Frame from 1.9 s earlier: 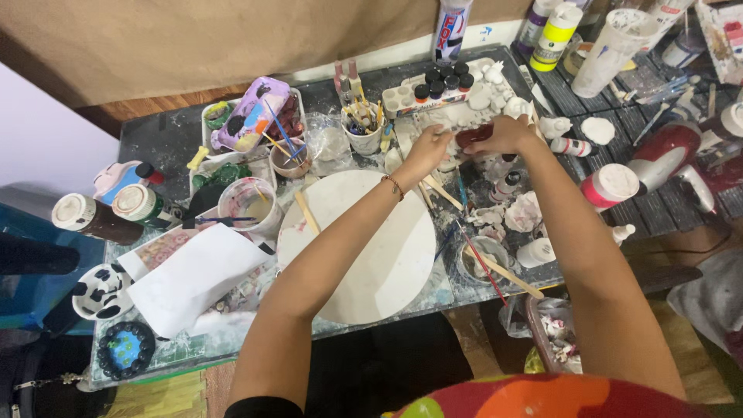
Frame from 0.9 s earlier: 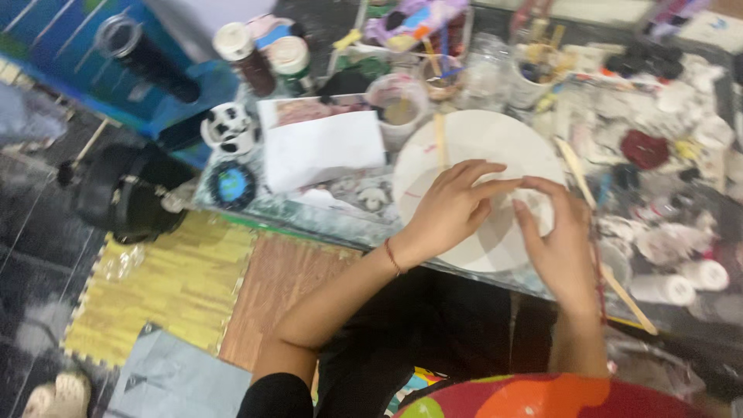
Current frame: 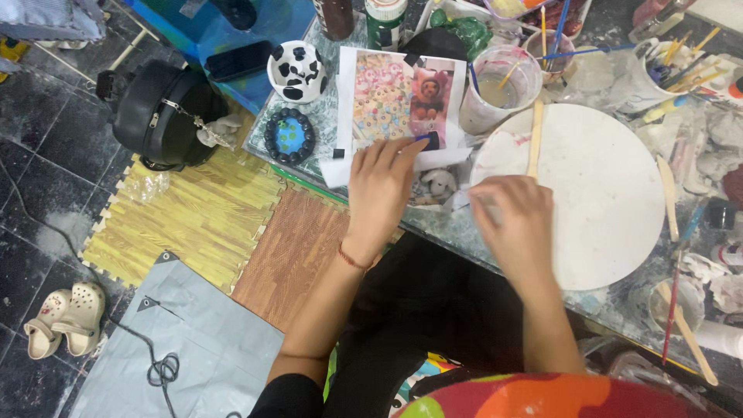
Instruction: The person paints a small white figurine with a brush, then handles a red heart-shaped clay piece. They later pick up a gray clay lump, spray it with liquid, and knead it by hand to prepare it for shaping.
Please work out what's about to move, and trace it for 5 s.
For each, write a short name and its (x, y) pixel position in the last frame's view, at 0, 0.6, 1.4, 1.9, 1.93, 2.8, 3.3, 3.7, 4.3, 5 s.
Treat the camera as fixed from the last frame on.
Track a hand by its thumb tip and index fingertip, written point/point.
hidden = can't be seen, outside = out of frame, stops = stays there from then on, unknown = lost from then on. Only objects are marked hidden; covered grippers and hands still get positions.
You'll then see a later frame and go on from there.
printed picture sheet: (401, 116) (399, 134) (398, 134) (406, 132) (407, 132) (397, 138) (397, 138) (397, 138) (405, 135) (411, 132)
left hand: (409, 167)/(421, 137) (421, 211)/(423, 196) (427, 223)/(425, 194) (439, 202)/(441, 183) (442, 201)/(445, 182) (586, 243)/(623, 211) (577, 247)/(612, 221) (489, 201)/(507, 186) (433, 203)/(429, 174) (451, 217)/(430, 171)
right hand: (471, 201)/(476, 191) (442, 221)/(441, 202) (458, 218)/(448, 188) (489, 212)/(475, 174) (491, 211)/(480, 175) (637, 242)/(697, 223) (629, 237)/(659, 217) (565, 213)/(578, 192) (501, 196)/(513, 169) (497, 206)/(504, 176)

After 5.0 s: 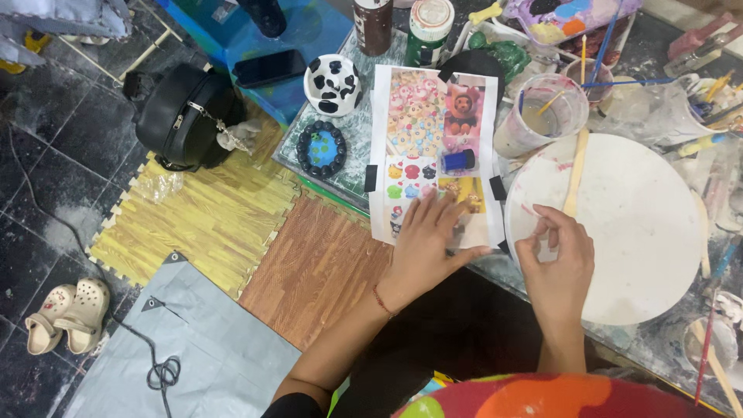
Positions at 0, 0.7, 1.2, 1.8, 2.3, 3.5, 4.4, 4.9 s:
gray clay lump: hidden hidden hidden hidden hidden hidden (730, 329) (709, 336)
left hand: (480, 248)/(460, 200) (408, 224)/(399, 181) (412, 213)/(417, 188) (530, 240)/(521, 235) (612, 265)/(647, 239) outside (717, 298)/(711, 309) (700, 296)/(702, 332)
right hand: (528, 241)/(538, 211) (501, 232)/(506, 219) (518, 248)/(520, 235) (587, 270)/(595, 257) (731, 341)/outside outside outside outside

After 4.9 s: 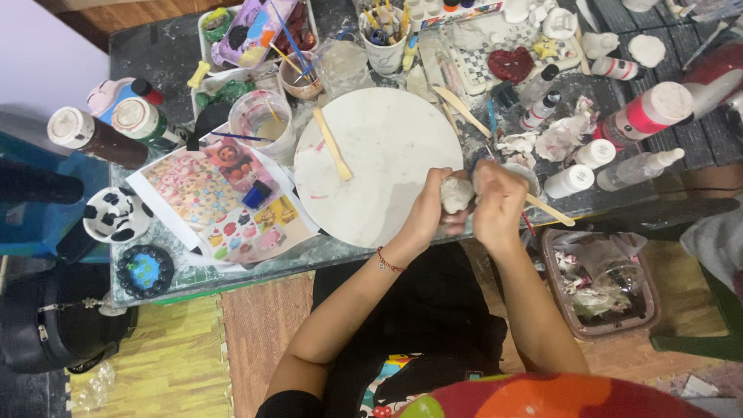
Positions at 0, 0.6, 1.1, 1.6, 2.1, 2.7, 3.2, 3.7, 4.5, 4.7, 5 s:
gray clay lump: (461, 193) (503, 178) (485, 193) (484, 191) (481, 199) (478, 209) (479, 203) (468, 200) (476, 205) (490, 193) (488, 188)
gray clay lump: hidden (450, 178) (402, 163) stops
left hand: (443, 169)/(469, 189) (441, 167)/(461, 170) (419, 164)/(401, 154) (491, 196)/(474, 184) (485, 186)/(482, 193) (494, 225)/(466, 193) (480, 201)/(473, 201) (458, 187)/(461, 197) (472, 190)/(472, 199) (475, 179)/(476, 195) (469, 170)/(473, 187)
right hand: (486, 169)/(478, 182) (523, 171)/(495, 181) (503, 172)/(483, 196) (501, 188)/(487, 182) (493, 184)/(487, 200) (516, 187)/(484, 186) (493, 187)/(477, 208) (468, 196)/(473, 204) (492, 191)/(483, 194) (506, 188)/(495, 188) (494, 191)/(492, 180)

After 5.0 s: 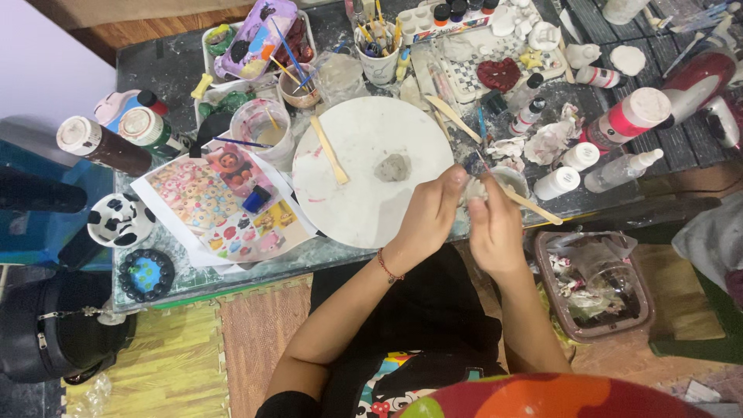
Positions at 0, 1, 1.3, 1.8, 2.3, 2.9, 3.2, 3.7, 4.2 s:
gray clay lump: (474, 189) hidden hidden (448, 182) (442, 182) (459, 188) (506, 181) (605, 152) (541, 179)
clear spray bottle: (620, 171) (620, 171) (620, 171) (620, 171) (620, 171) (620, 171) (631, 171) (682, 180) (580, 271)
left hand: (454, 172)/(461, 189) (447, 174)/(465, 146) (430, 172)/(450, 149) (432, 170)/(454, 137) (436, 162)/(466, 135) (455, 164)/(483, 140) (502, 155)/(536, 134) (611, 122)/(653, 107) (539, 153)/(582, 123)
right hand: (480, 191)/(478, 182) (456, 187)/(440, 173) (444, 182)/(435, 176) (449, 185)/(455, 176) (468, 190)/(476, 195) (623, 175)/(631, 186) (621, 170)/(678, 154) (667, 181)/(713, 169) (578, 266)/(638, 196)

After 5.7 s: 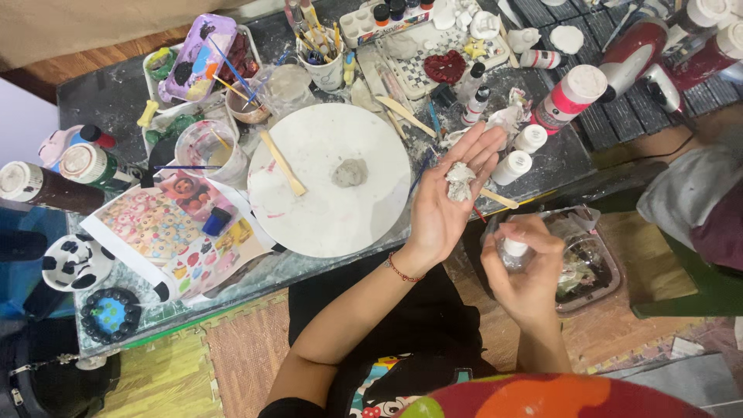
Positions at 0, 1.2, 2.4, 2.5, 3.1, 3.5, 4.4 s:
gray clay lump: (460, 181) (463, 182) (472, 189) (475, 191) (483, 212) (474, 217) (468, 220)
clear spray bottle: (513, 253) (505, 251) (563, 159) (567, 163) (565, 170) stops
left hand: (449, 160)/(485, 123) (452, 161)/(490, 127) (466, 161)/(505, 136) (472, 163)/(509, 138) (490, 195)/(520, 139) (476, 201)/(509, 144) (449, 193)/(500, 148)
right hand: (485, 240)/(518, 224) (480, 243)/(514, 227) (551, 156)/(596, 129) (550, 154)/(603, 131) (512, 207)/(550, 176) (481, 214)/(464, 186) (469, 218)/(456, 207)

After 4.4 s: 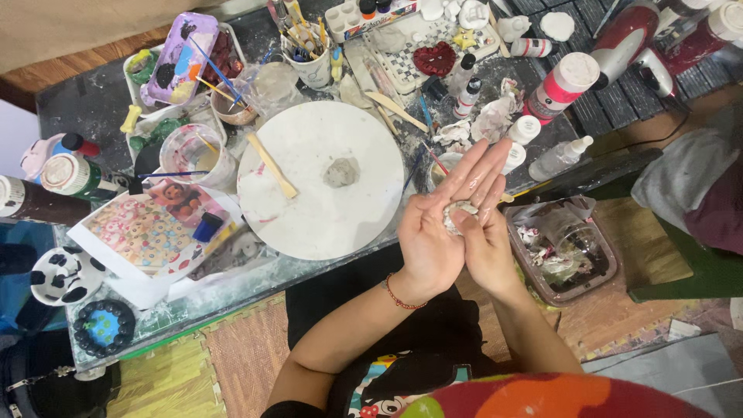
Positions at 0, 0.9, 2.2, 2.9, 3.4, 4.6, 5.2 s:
gray clay lump: (460, 216) (442, 206) (218, 84) (200, 82) (207, 84) (207, 83) (223, 78)
left hand: (438, 192)/(488, 142) (445, 181)/(437, 116) (160, 48)/outside (176, 57)/outside (178, 55)/outside (164, 50)/outside (176, 40)/outside
right hand: (461, 213)/(448, 203) (455, 181)/(422, 171) (227, 90)/(213, 78) (256, 62)/(246, 77) (252, 55)/(235, 60) (221, 77)/(212, 55) (224, 78)/(208, 29)

